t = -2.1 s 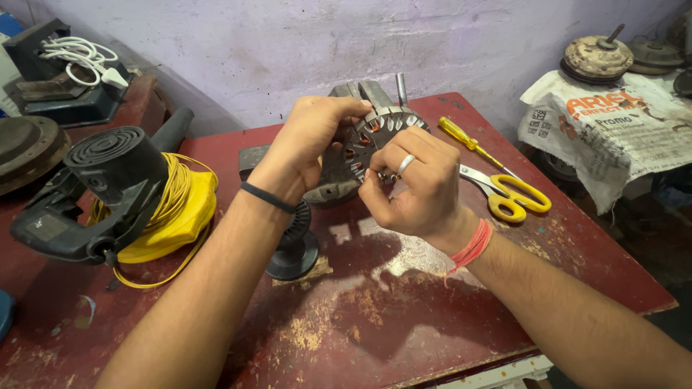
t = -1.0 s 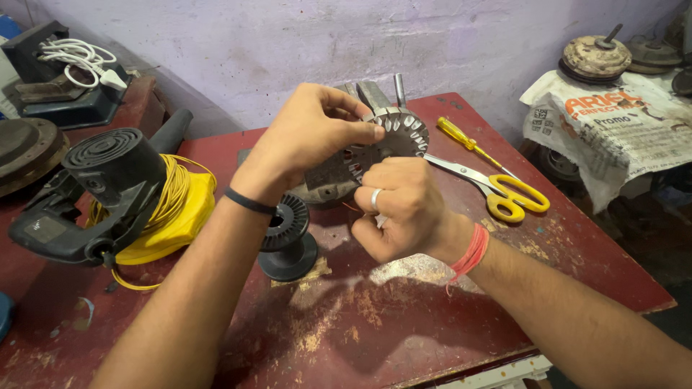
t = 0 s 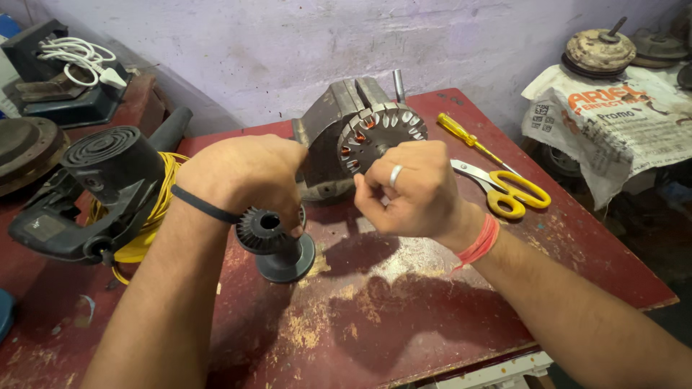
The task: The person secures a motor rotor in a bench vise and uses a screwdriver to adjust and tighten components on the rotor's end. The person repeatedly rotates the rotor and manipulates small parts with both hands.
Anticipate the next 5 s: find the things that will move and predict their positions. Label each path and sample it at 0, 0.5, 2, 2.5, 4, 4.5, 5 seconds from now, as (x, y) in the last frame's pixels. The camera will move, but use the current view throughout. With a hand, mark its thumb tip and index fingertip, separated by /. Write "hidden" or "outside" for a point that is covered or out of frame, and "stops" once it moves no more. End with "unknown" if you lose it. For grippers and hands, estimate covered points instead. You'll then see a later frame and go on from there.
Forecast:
dark plastic wire spool: (277, 240) (270, 235) (274, 226) stops
left hand: (293, 233)/(286, 190) (282, 233)/(271, 193) (365, 95)/(360, 90) (368, 95)/(360, 83) (345, 91)/(355, 108) (355, 88)/(367, 98) (363, 96)/(373, 109)
right hand: (361, 176)/(385, 193) (369, 185)/(393, 202) (372, 130)/(376, 129) (379, 121)/(383, 132) (343, 163)/(325, 145) (345, 161)/(348, 162) (365, 155)/(371, 157)

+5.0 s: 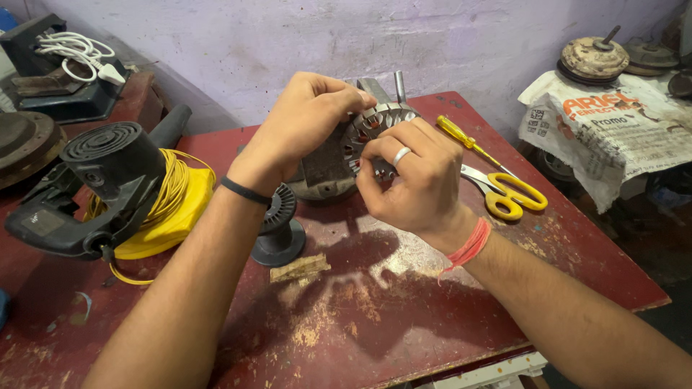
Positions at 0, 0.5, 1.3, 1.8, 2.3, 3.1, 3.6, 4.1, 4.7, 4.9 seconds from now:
thin copper wire: hidden hidden (364, 165) (366, 159) (388, 135) (418, 101) hidden hidden (419, 100) (411, 98)
left hand: (365, 97)/(374, 110) (364, 93)/(369, 119) (369, 117)/(374, 117) (371, 126)/(368, 121) (366, 131)/(362, 127) (391, 137)/(385, 117) (390, 144)/(384, 121) (388, 148)/(383, 123) (388, 140)/(383, 109) (374, 109)/(351, 78)
right hand: (367, 155)/(373, 157) (377, 169)/(392, 179) (367, 211)/(384, 212) (362, 215)/(378, 213) (363, 210)/(352, 203) (423, 133)/(405, 94) (415, 135)/(415, 97) (427, 145)/(415, 100) (426, 126)/(414, 97) (439, 90)/(435, 80)

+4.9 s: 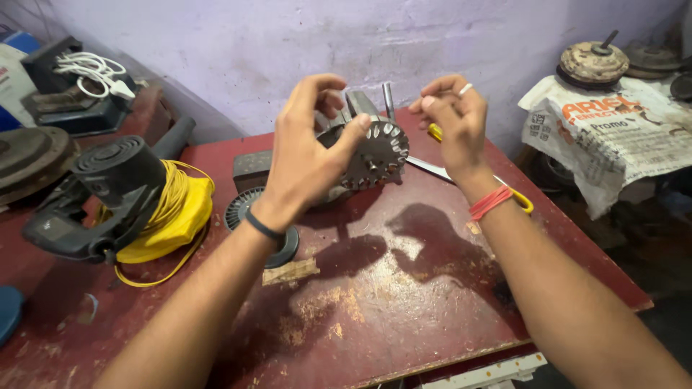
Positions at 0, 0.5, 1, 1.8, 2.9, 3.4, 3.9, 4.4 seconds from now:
left hand: (361, 120)/(339, 91) (368, 207)/(349, 183) (369, 220)/(357, 193) (347, 176)/(352, 178) (357, 170)/(359, 172) (352, 158)/(361, 185) (361, 151)/(368, 187) (366, 154)/(373, 186)
right hand: (428, 99)/(425, 90) (380, 143)/(366, 130) (363, 156)/(350, 146) (355, 147)/(369, 140) (368, 146)/(358, 117) (364, 148)/(360, 109) (366, 150)/(357, 116) (365, 144)/(357, 116)

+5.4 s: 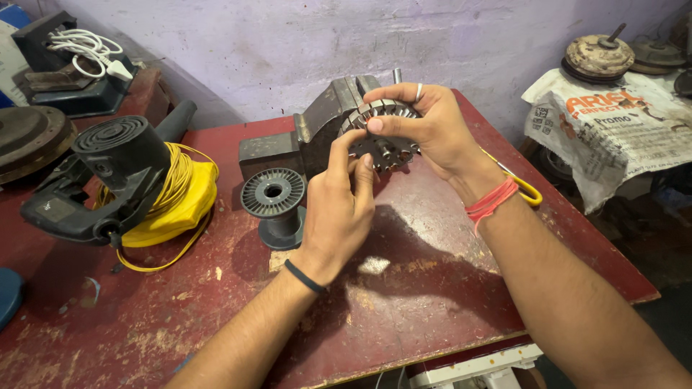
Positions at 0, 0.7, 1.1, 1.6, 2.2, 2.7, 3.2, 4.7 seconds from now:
left hand: (369, 156)/(362, 132) (352, 155)/(354, 148) (358, 148)/(358, 147) (360, 153)/(365, 153) (358, 143)/(358, 178) (375, 162)/(372, 165) (370, 175)/(375, 161) (364, 122)/(362, 116)
right hand: (374, 126)/(368, 102) (371, 119)/(366, 105) (369, 124)/(365, 110) (372, 122)/(366, 107) (372, 120)/(367, 106) (374, 123)/(369, 110) (381, 121)/(370, 99) (370, 146)/(385, 149)

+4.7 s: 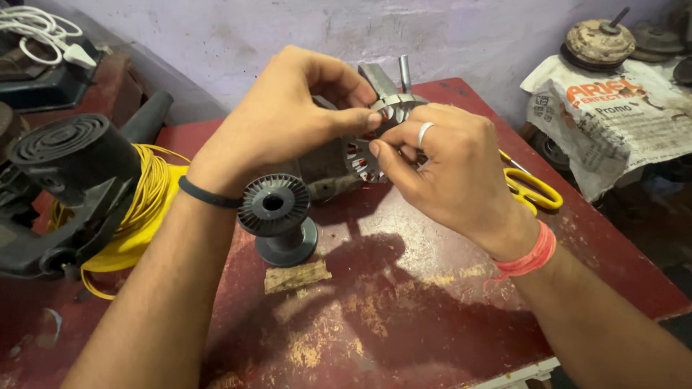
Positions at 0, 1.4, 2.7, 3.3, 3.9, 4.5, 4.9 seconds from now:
left hand: (370, 118)/(366, 111) (376, 122)/(371, 114) (365, 173)/(373, 171) (376, 90)/(375, 89) (365, 95)/(376, 86) (371, 87)/(371, 79) (372, 86)/(374, 79)
right hand: (377, 146)/(393, 149) (353, 202)/(356, 196) (389, 141)/(384, 136) (385, 126)/(397, 120) (359, 158)/(353, 142) (363, 160)/(365, 154) (380, 155)/(385, 154)

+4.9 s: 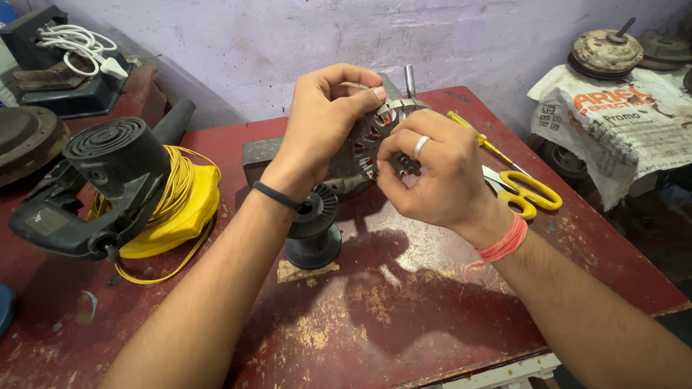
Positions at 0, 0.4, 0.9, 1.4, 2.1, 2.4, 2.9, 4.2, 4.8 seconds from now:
yellow-handled screwdriver: hidden hidden hidden hidden hidden hidden hidden (478, 141) (583, 76)
thin copper wire: hidden (386, 170) (392, 168) (392, 170) (388, 151) (388, 150) hidden hidden hidden
left hand: (379, 93)/(380, 87) (378, 93)/(379, 82) (373, 101)/(377, 92) (372, 112)/(377, 100) (383, 126)/(377, 112) (383, 125)/(378, 116) (380, 122)/(377, 118) (378, 125)/(370, 115) (386, 123)/(376, 112)
right hand: (385, 157)/(390, 156) (391, 162)/(398, 161) (400, 160)/(411, 162) (397, 166)/(407, 168) (399, 193)/(410, 189) (398, 193)/(409, 191) (384, 199)/(400, 193) (482, 137)/(498, 134) (545, 87)/(565, 62)

